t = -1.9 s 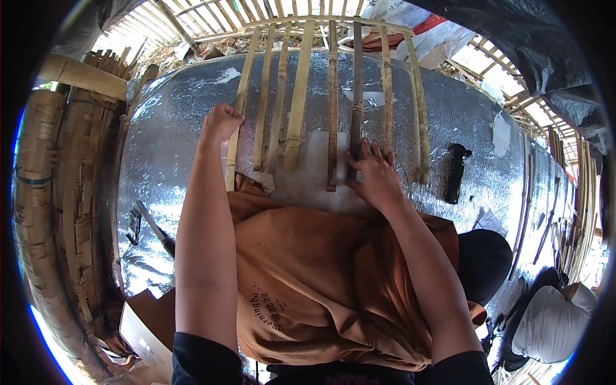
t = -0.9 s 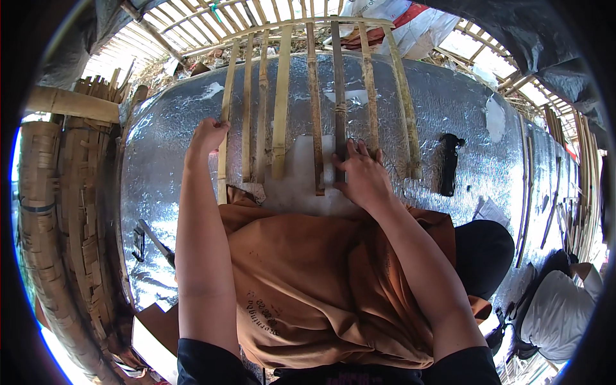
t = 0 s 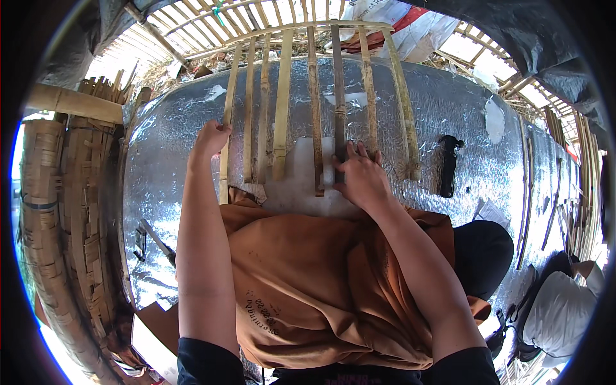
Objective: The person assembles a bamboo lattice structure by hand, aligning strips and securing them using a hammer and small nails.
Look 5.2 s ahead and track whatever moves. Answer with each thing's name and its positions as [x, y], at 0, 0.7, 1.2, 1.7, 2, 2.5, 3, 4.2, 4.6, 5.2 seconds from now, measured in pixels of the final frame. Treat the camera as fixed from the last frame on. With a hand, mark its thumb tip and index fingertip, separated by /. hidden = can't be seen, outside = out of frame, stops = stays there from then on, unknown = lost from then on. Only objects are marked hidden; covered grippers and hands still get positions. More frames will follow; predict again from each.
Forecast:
bamboo lattice of slats nailed to crossbars: [315, 100] [315, 100] [315, 100] [317, 98] [315, 98] [314, 99] [316, 92] [386, 232] [402, 221] [407, 228]
left hand: [231, 124]/[221, 131] [273, 107]/[237, 91] unknown
right hand: [340, 185]/[335, 163] [340, 184]/[336, 161] [342, 178]/[341, 159] [373, 142]/[411, 116] [371, 142]/[404, 116] [371, 142]/[393, 124] [373, 137]/[396, 126] [470, 286]/[481, 258] [473, 285]/[480, 256] [470, 282]/[474, 254]

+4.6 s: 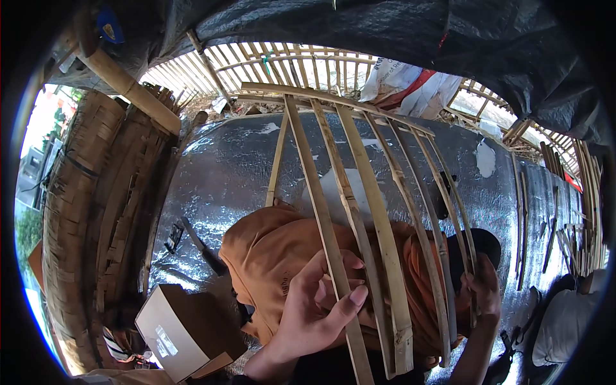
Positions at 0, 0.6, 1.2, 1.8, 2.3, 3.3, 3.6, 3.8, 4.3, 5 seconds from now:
bamboo lattice of slats nailed to crossbars: [397, 193] [400, 197] [396, 199] [394, 199] [392, 199] [414, 171] [427, 167] [434, 167] [445, 163] [437, 167]
left hand: [364, 285]/[356, 259] [364, 283]/[359, 263] [356, 271]/[354, 256] [352, 263]/[351, 253] [350, 261]/[349, 255] [361, 287]/[354, 256] [381, 294]/[376, 259] [381, 291]/[379, 258] [375, 280]/[375, 250] [376, 281]/[376, 248]
right hand: [466, 277]/[471, 256] [464, 276]/[466, 256] [463, 273]/[466, 256] [462, 272]/[467, 256] [461, 273]/[467, 254] [469, 271]/[479, 253] [474, 269]/[481, 251] [474, 270]/[485, 250] [477, 273]/[492, 250] [476, 270]/[487, 249]

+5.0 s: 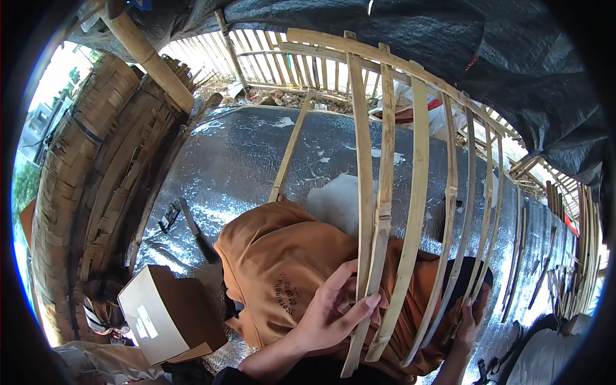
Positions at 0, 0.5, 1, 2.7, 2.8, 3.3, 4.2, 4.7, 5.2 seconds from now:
bamboo lattice of slats nailed to crossbars: [450, 193] [413, 204] [413, 207] [394, 216] stops
left hand: [376, 298]/[381, 265] [359, 274]/[359, 249] [359, 272]/[358, 248] [347, 251]/[346, 251] stops
right hand: [467, 298]/[481, 278] [458, 292]/[469, 279] [457, 292]/[466, 279] [445, 285]/[455, 275] stops

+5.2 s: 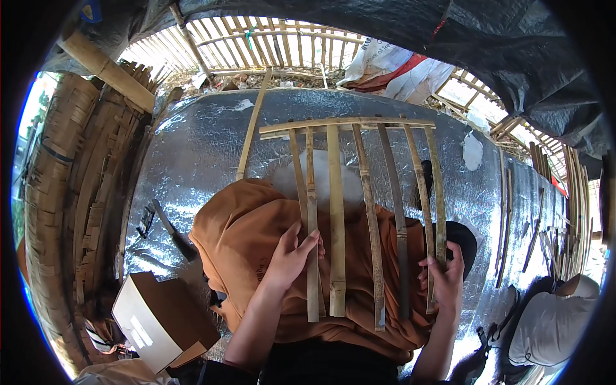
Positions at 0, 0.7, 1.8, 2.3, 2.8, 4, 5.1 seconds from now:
bamboo lattice of slats nailed to crossbars: [369, 191] [368, 192] [336, 137] [326, 93] [361, 129] [371, 131] [355, 137]
left hand: [317, 231]/[318, 232] [317, 231]/[318, 233] [223, 199]/[265, 159] [357, 194]/[357, 177] [433, 230]/[424, 201] [372, 195]/[348, 171] [339, 167]/[315, 158]
right hand: [430, 257]/[439, 245] [431, 257]/[439, 245] [406, 228]/[400, 211] [397, 250]/[377, 227] [401, 259]/[375, 239] [393, 259]/[358, 238] [366, 254]/[335, 237]

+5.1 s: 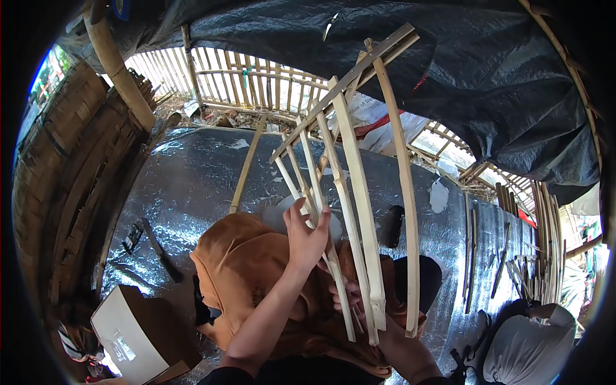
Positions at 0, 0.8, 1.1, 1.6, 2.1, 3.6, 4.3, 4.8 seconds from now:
bamboo lattice of slats nailed to crossbars: [341, 185] [332, 201] [331, 196] [242, 182] [225, 178] [107, 210] [108, 206] [89, 224]
left hand: [327, 209]/[305, 200] [321, 207]/[296, 195] [307, 203]/[293, 192] [218, 231]/[214, 214] [185, 209]/[178, 195] [171, 228]/[169, 238] [163, 230]/[164, 232] [150, 232]/[144, 228]
right hand: [346, 280]/[319, 267] [297, 266]/[280, 257] [278, 264]/[262, 262] [212, 305]/[206, 296] [192, 318]/[191, 305] [196, 305]/[192, 303] [196, 309]/[201, 302] [196, 312]/[200, 299]

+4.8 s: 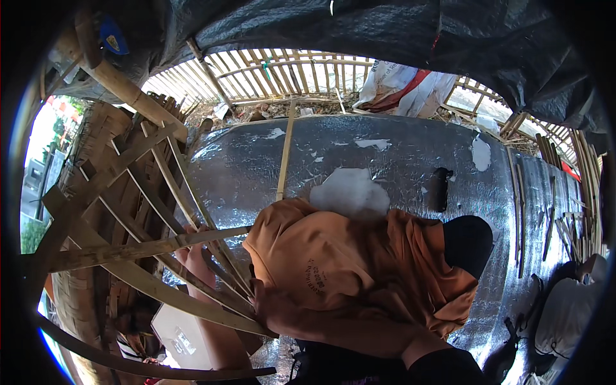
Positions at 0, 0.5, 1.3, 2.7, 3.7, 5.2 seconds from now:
bamboo lattice of slats nailed to crossbars: [140, 237] [145, 239] [155, 233] [221, 184] [252, 220] [253, 248]
single long bamboo strip: [286, 149] [286, 149] [286, 149] [286, 149] [296, 147] [425, 140]
left hand: [199, 231]/[193, 229] [197, 234]/[189, 229] [190, 234]/[199, 216] [244, 236]/[236, 233] [237, 250]/[219, 227] [250, 273]/[234, 260]
right hand: [253, 299]/[256, 287] [253, 301]/[255, 285] [257, 304]/[252, 291] [270, 313]/[265, 300] [289, 180]/[288, 171] [415, 202]/[417, 193]

